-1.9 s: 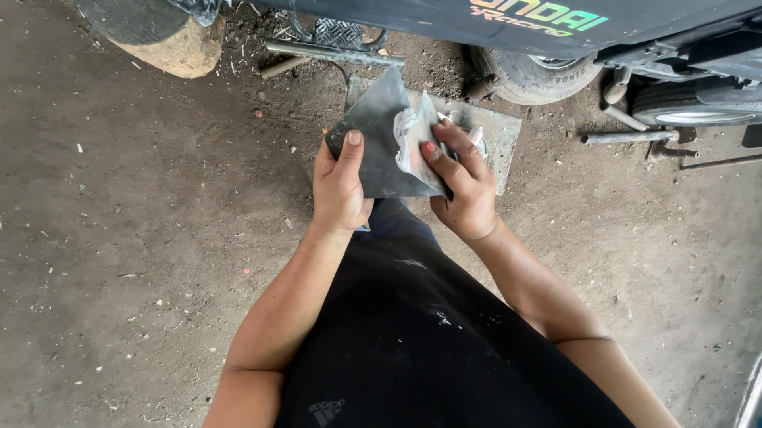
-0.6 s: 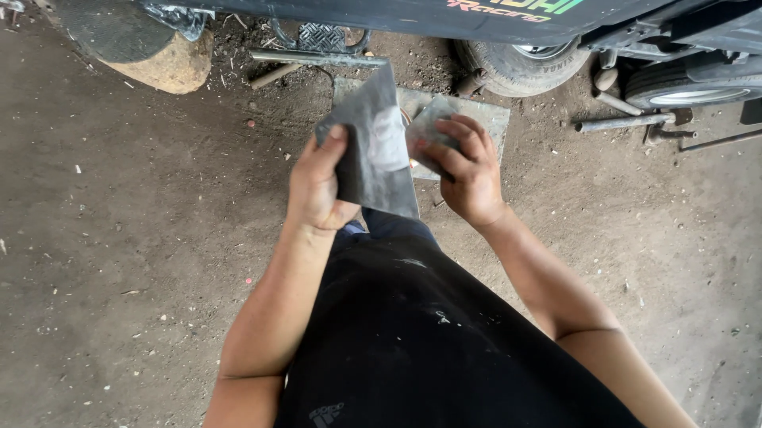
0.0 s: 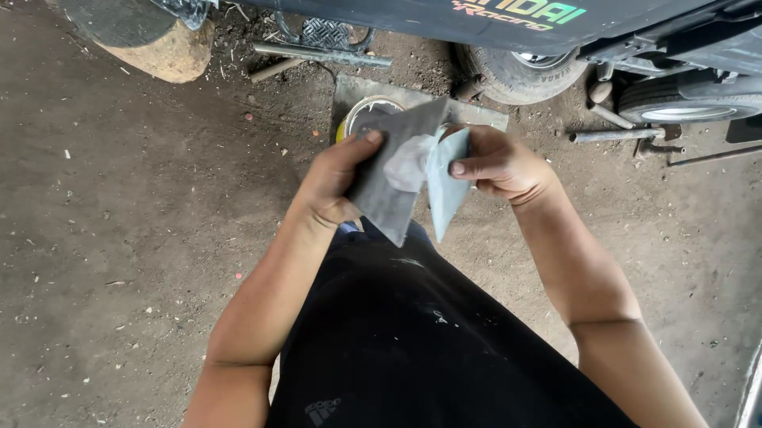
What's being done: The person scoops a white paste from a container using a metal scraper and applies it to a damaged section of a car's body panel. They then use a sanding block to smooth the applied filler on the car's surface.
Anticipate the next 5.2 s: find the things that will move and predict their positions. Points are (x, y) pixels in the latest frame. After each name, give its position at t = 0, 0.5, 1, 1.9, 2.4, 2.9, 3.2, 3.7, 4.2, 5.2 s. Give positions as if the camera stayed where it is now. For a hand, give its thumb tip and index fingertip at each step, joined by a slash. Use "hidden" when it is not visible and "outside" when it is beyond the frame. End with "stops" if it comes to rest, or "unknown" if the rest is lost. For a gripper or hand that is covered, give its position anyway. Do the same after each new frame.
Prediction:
large dark metal scraper: (398, 169) (381, 144) (390, 159) (391, 138) (346, 111) (329, 121) (345, 148) (325, 149) (317, 168) (361, 160)
smaller metal scraper: (446, 178) (460, 114) (436, 132) (445, 160) (438, 148) (473, 130) (436, 167) (371, 192) (426, 137) hidden
left hand: (375, 134)/(395, 133) (352, 131)/(377, 128) (363, 137)/(380, 133) (360, 132)/(368, 115) (305, 110)/(314, 92) (288, 94)/(313, 81) (318, 130)/(327, 125) (300, 133)/(310, 135) (295, 154)/(304, 154) (342, 146)/(366, 145)
right hand: (461, 166)/(440, 146) (464, 139)/(455, 133) (436, 156)/(429, 140) (479, 194)/(454, 162) (447, 168)/(441, 175) (498, 104)/(474, 108) (451, 149)/(439, 150) (380, 177)/(377, 180) (441, 127)/(430, 132) (387, 149)/(389, 146)

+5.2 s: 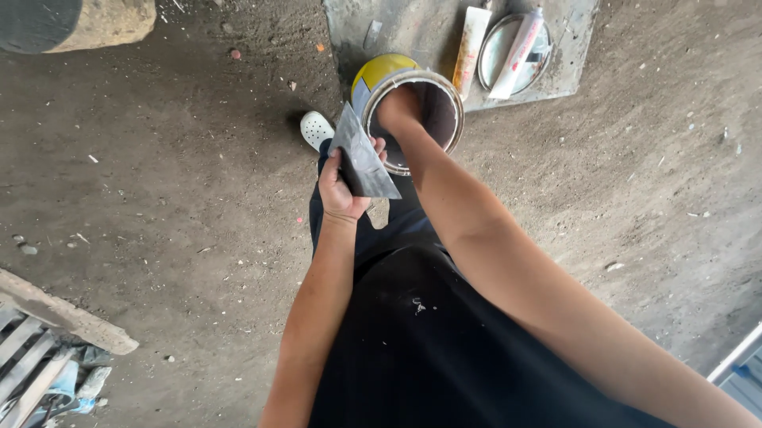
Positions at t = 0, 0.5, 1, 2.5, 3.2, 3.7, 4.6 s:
large dark metal scraper: (361, 159) (354, 159) (288, 199) (338, 324) (351, 314) (353, 280) (213, 376)
smaller metal scraper: hidden hidden (395, 175) (413, 314) (406, 311) (440, 336) (438, 317)
left hand: (333, 149)/(362, 134) (325, 148)/(355, 133) (255, 206)/(259, 184) (288, 333)/(297, 304) (304, 325)/(308, 291) (306, 291)/(306, 264) outside/(135, 372)
right hand: (385, 97)/(386, 88) (374, 101)/(372, 96) (423, 186)/(418, 176) (424, 318)/(407, 342) (412, 319)/(396, 343) (464, 350)/(471, 326) (451, 323)/(449, 345)

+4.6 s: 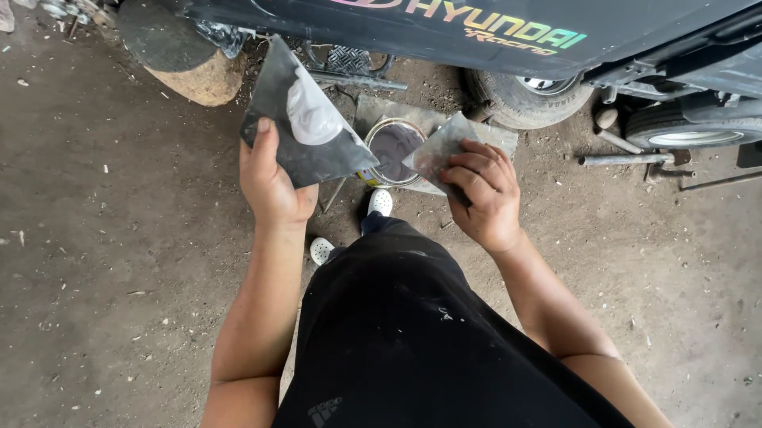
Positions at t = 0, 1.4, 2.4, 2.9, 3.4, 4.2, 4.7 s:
large dark metal scraper: (302, 122) (392, 122) (369, 140) (355, 147) (337, 143) (362, 161) (436, 196)
smaller metal scraper: (443, 152) (420, 122) (432, 162) (423, 150) (436, 141) (411, 174) (444, 133)
left hand: (262, 121)/(268, 96) (378, 146)/(383, 115) (335, 138)/(341, 123) (319, 138)/(329, 124) (299, 133)/(307, 120) (327, 155)/(336, 147) (418, 174)/(427, 171)
right hand: (448, 181)/(447, 171) (417, 177)/(402, 146) (436, 177)/(423, 144) (437, 185)/(412, 164) (442, 169)/(434, 133) (428, 194)/(416, 164) (485, 133)/(455, 123)

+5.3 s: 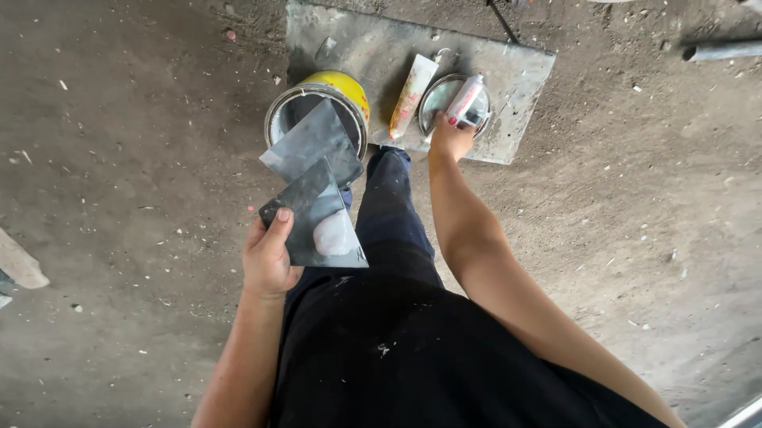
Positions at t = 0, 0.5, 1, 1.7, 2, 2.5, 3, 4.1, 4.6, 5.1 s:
large dark metal scraper: (317, 221) (299, 199) (276, 212) (208, 280) (191, 304) (179, 308) (183, 320) (178, 323) stops
smaller metal scraper: (310, 145) (283, 126) (255, 141) (156, 225) (131, 254) (84, 266) (92, 279) (91, 286) (93, 284) (86, 285)
white and red hardener tube: (464, 100) (464, 78) (468, 69) (372, 100) (354, 101) (227, 301) (141, 372) (145, 365) (151, 358) (158, 351)
round metal can lid: (452, 106) (433, 116) (433, 108) (324, 143) (302, 152) outside stops
left hand: (282, 211)/(291, 201) (265, 195)/(273, 188) (241, 213)/(249, 203) (171, 293)/(178, 277) (153, 315)/(161, 298) (133, 316)/(143, 306) (145, 320)/(166, 320) (137, 322)/(158, 310) stops
right hand: (441, 113)/(462, 123) (456, 101)/(474, 91) (464, 96)/(476, 85) (370, 138)/(386, 113) (354, 128)/(376, 107) (248, 286)/(228, 224) (178, 354)/(153, 310) (175, 348)/(161, 320) (183, 342)/(169, 321) (184, 338)/(173, 317)

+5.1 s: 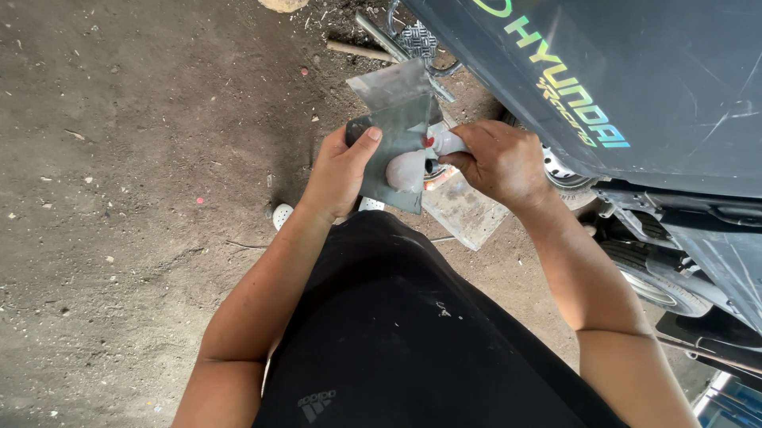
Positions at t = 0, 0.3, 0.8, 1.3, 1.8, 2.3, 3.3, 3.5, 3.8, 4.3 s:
large dark metal scraper: (394, 152) (380, 142) (396, 152) (398, 151) (399, 152) (400, 154) (373, 150) (372, 145) (314, 118) (279, 82)
smaller metal scraper: (391, 86) (359, 68) (385, 78) (388, 80) (393, 83) (394, 86) (364, 69) (360, 53) (415, 19) (327, 62)
white and red hardener tube: (450, 144) (450, 141) (445, 144) (445, 143) (448, 145) (452, 146) (396, 127) (383, 122) stops
left hand: (374, 132)/(385, 136) (366, 126)/(365, 107) (378, 132)/(387, 137) (381, 132)/(386, 142) (385, 133)/(387, 144) (386, 135)/(387, 148) (339, 132)/(352, 125) (335, 125)/(352, 118) (267, 109)/(300, 95) (259, 90)/(275, 85)
right hand: (436, 157)/(453, 138) (437, 153)/(456, 134) (434, 151)/(449, 132) (436, 155)/(450, 135) (439, 157)/(452, 137) (440, 158)/(454, 140) (419, 91)/(421, 72) (413, 38)/(386, 38) outside (330, 108)/(309, 69)

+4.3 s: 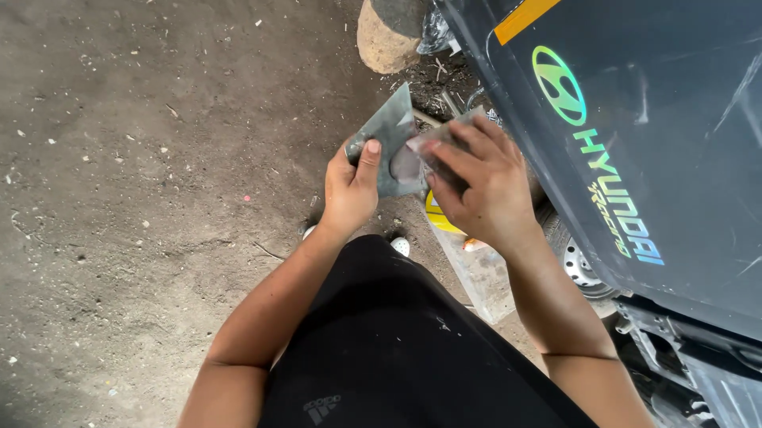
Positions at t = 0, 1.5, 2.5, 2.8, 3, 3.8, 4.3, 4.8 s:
large dark metal scraper: (391, 143) (371, 127) (378, 101) (371, 126) (370, 122) (375, 128) (367, 108) (360, 125)
smaller metal scraper: (448, 145) (429, 161) (433, 146) (431, 164) (440, 136) (415, 147) (395, 153) (422, 157)
left hand: (375, 143)/(384, 143) (340, 115)/(348, 107) (361, 100)/(356, 83) (335, 112)/(345, 104) (339, 107)/(344, 99) (347, 111)/(352, 106) (354, 128)/(346, 104) (327, 116)/(337, 111)
right hand: (433, 177)/(433, 145) (423, 185)/(414, 162) (427, 194)/(430, 167) (428, 186)/(423, 151) (429, 173)/(437, 138) (417, 176)/(412, 136) (386, 205)/(376, 179) (415, 194)/(406, 165)

